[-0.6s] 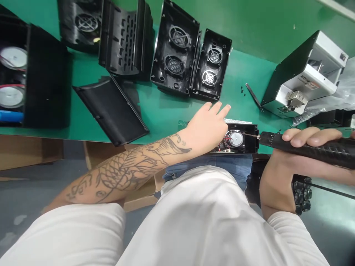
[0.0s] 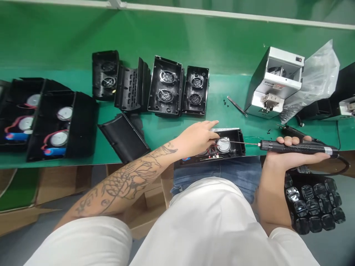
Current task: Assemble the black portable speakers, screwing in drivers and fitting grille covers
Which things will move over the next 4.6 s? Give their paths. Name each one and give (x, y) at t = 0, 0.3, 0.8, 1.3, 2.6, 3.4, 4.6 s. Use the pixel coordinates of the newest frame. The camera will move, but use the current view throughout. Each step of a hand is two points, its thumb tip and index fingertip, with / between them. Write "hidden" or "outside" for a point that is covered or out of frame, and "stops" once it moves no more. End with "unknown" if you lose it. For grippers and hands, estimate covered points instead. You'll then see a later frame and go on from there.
black electric screwdriver: (297, 149) (286, 148) (285, 146) (285, 147) (286, 147) (286, 146) (297, 142)
left hand: (213, 139)/(217, 139) (216, 139)/(214, 141) (215, 135)/(216, 140) (209, 136)/(212, 142) (208, 142)/(210, 146) (207, 143)/(209, 146) (212, 136)/(211, 143)
right hand: (327, 159)/(302, 140) (312, 152)/(291, 139) (308, 146)/(290, 137) (309, 146)/(291, 137) (306, 147)/(291, 136) (306, 147)/(291, 137) (324, 139)/(310, 133)

